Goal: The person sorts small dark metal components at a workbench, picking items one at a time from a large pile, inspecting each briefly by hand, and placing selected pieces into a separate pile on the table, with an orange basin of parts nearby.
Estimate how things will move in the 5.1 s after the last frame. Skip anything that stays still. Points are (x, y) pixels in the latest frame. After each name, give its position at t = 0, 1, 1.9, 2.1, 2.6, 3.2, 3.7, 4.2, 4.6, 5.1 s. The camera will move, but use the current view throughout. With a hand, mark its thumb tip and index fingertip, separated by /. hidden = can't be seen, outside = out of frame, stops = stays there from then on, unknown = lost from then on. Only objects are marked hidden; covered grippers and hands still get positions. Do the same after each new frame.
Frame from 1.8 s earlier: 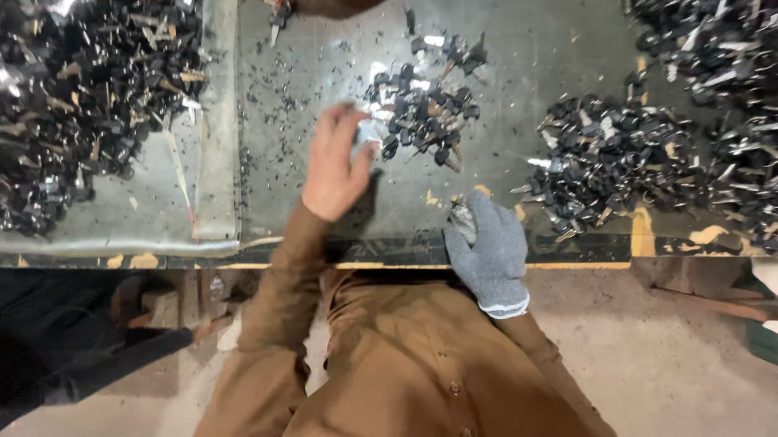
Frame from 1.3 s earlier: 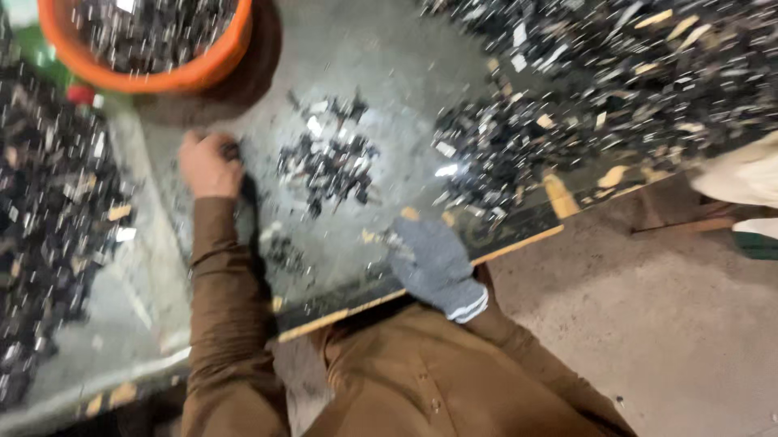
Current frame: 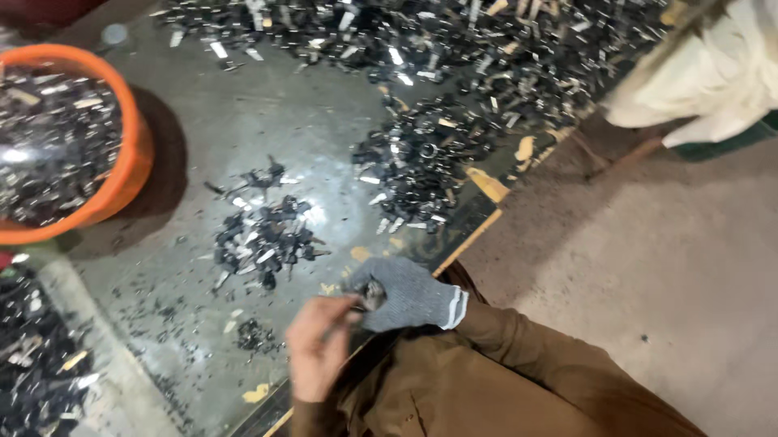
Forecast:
small metal trimming tool with wrapped handle: (371, 293) (347, 273) (341, 278) (368, 268) (418, 251) (412, 248) (408, 250) (387, 289) (363, 274) (350, 272)
black-headed keys on a ring: (353, 308) (322, 267) (321, 270) (327, 279) hidden hidden hidden hidden hidden hidden
black-headed keys on a ring: hidden hidden hidden hidden hidden hidden (354, 206) (370, 306) (340, 249) (337, 255)
left hand: (347, 318)/(352, 303) (337, 281)/(333, 272) (345, 293)/(334, 273) (347, 300)/(343, 286) (360, 216)/(370, 176) (385, 170)/(393, 142) (345, 216)/(334, 195) (378, 309)/(374, 296) (348, 267)/(342, 252) (341, 278)/(339, 267)
right hand: (365, 322)/(355, 289) (346, 284)/(336, 266) (338, 280)/(338, 273) (365, 278)/(353, 261) (409, 269)/(403, 215) (399, 272)/(400, 223) (393, 274)/(393, 219) (376, 309)/(348, 278) (359, 280)/(360, 264) (350, 279)/(337, 264)

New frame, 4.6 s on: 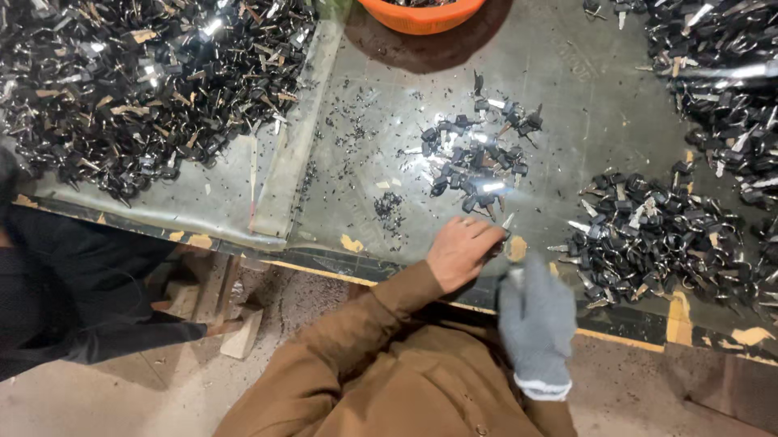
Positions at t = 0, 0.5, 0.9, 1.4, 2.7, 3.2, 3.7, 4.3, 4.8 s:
small metal trimming tool with wrapped handle: (514, 278) (500, 262) (511, 262) (507, 258) (497, 245) (486, 245) (499, 241) (509, 241) (498, 241)
black-headed keys on a ring: (501, 235) (493, 236) (494, 234) (496, 234) (497, 222) (495, 220) (494, 218) (499, 222) (501, 218)
left hand: (489, 253)/(501, 239) (475, 253)/(486, 246) (479, 250)/(486, 245) (478, 247)/(486, 244) (484, 245)/(485, 237) (473, 242)/(483, 234) (474, 237)/(489, 219) (477, 235)/(489, 226) (480, 233)/(488, 226)
right hand: (505, 277)/(520, 269) (493, 266)/(498, 247) (499, 264)/(505, 240) (499, 260)/(504, 233) (493, 246)/(494, 231) (487, 242)/(493, 233) (492, 244)/(496, 220) (502, 241)/(513, 222) (490, 236)/(495, 225)

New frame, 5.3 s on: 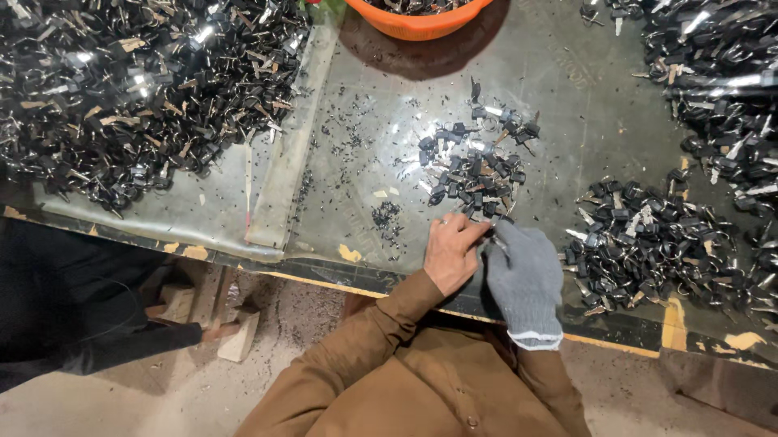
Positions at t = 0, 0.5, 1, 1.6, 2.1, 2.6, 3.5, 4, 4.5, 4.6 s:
small metal trimming tool with wrapped handle: (500, 245) (488, 247) (485, 252) (478, 253) (478, 270) (468, 268) (509, 307) (565, 298) (574, 301) (574, 301)
black-headed keys on a ring: (495, 223) (498, 230) (496, 230) (495, 236) (491, 244) (484, 245) (480, 313) (509, 218) hidden hidden
left hand: (473, 244)/(487, 227) (475, 255)/(484, 222) (473, 263)/(475, 227) (470, 268)/(474, 236) (459, 261)/(472, 243) (457, 277)/(464, 246) (485, 320)/(493, 305) (497, 234)/(508, 204) (592, 252)/(618, 246) (591, 260)/(627, 251)
right hand: (493, 246)/(499, 228) (488, 260)/(490, 239) (486, 252)/(489, 239) (483, 266)/(485, 249) (479, 279)/(481, 258) (469, 273)/(467, 257) (485, 319)/(497, 278) (533, 288)/(571, 270) (540, 294)/(583, 276) (540, 294)/(583, 274)

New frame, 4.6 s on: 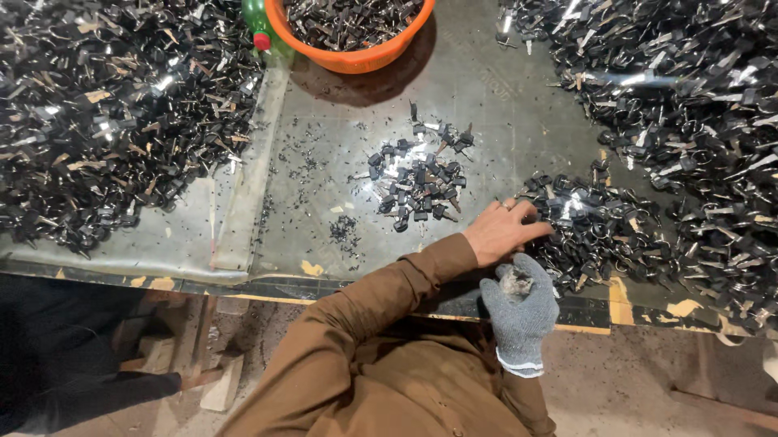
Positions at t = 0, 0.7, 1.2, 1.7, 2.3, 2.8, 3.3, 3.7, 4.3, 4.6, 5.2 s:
small metal trimming tool with wrapped handle: (515, 283) (515, 284) (514, 282) (513, 283) (482, 207) (432, 285) (449, 291) (490, 261) (439, 263) (454, 255) (458, 253)
black-headed keys on a ring: hidden hidden (539, 220) (526, 205) (429, 259) (399, 277) (389, 264) (460, 256) (445, 238) (449, 234) (452, 234)
left hand: (528, 245)/(555, 232) (554, 257)/(559, 224) (549, 228)/(556, 209) (519, 212)/(535, 197) (416, 259)/(425, 248) (415, 287)/(410, 275) (387, 269)/(397, 251) (440, 269)/(455, 257) (430, 260)/(440, 247) (438, 253)/(443, 244) (435, 256)/(446, 246)
right hand: (485, 281)/(520, 258) (484, 281)/(520, 260) (483, 281)/(519, 258) (480, 279)/(518, 257) (464, 215)/(482, 193) (410, 296)/(420, 257) (428, 304)/(438, 262) (466, 267)/(483, 255) (438, 268)/(437, 243) (443, 260)/(447, 238) (444, 255)/(443, 236)

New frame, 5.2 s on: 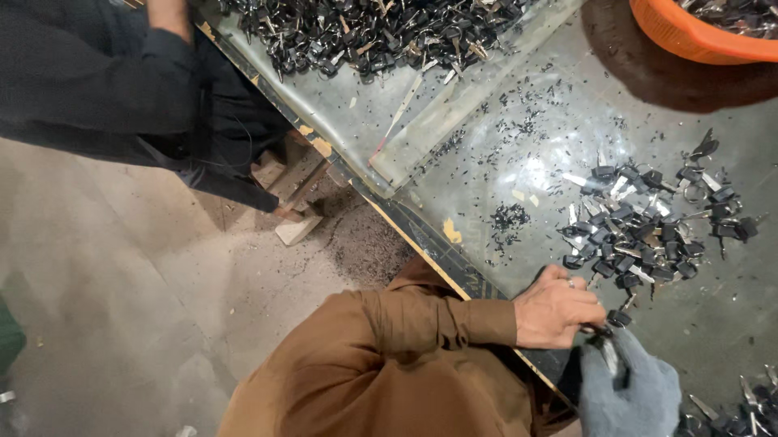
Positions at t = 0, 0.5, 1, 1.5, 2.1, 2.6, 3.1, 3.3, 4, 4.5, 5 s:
small metal trimming tool with wrapped handle: (609, 357) (598, 347) (604, 348) (591, 349) (574, 359) (559, 368) (573, 362) (549, 366) (550, 362) (578, 370) (555, 344)
black-headed keys on a ring: (613, 322) (615, 321) (596, 330) (613, 333) (603, 326) (584, 325) (578, 327) (568, 317) (574, 312) (579, 329) (582, 321)
left hand: (571, 323)/(594, 327) (571, 324)/(591, 330) (569, 322)/(595, 329) (571, 332)/(588, 334) (558, 325)/(578, 325) (543, 317)/(575, 291) (530, 315)/(556, 315) (529, 307)/(552, 290) (541, 324)/(584, 331) (543, 333)/(561, 330) (535, 324)/(551, 329)
right hand: (591, 345)/(606, 324) (585, 337)/(603, 322) (596, 343)/(613, 324) (594, 355)/(604, 348) (573, 342)/(583, 344) (552, 375)/(570, 365) (563, 358)/(580, 342) (540, 364)/(565, 345) (545, 372)/(562, 369) (571, 365)/(600, 353) (561, 344)/(571, 335)

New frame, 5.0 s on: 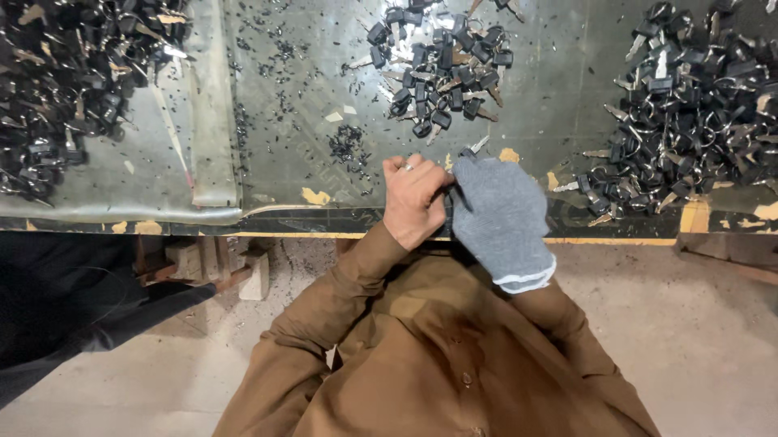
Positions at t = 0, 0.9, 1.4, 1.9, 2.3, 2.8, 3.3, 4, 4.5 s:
small metal trimming tool with wrapped handle: (457, 194) (456, 173) (534, 224) (568, 239) (570, 254) (560, 234) (568, 230) (503, 247) (493, 211)
black-headed keys on a ring: (464, 155) (467, 130) hidden hidden hidden hidden hidden hidden hidden
black-headed keys on a ring: hidden hidden hidden (690, 57) (673, 39) (655, 17) (527, 135) (445, 227) (440, 162)
left hand: (437, 191)/(448, 185) (444, 166)/(451, 149) (503, 61)/(515, 8) (724, 59)/(767, 19) (688, 43)/outside (669, 21)/outside (530, 140)/(529, 122) (454, 229)/(470, 213) (437, 182)/(440, 167)
right hand: (461, 190)/(461, 176) (460, 178)/(465, 157) (519, 231)/(548, 189) (551, 239)/(588, 200) (555, 271)/(592, 230) (542, 245)/(567, 195) (550, 246)/(567, 195) (489, 277)/(474, 242) (476, 235)/(483, 198)

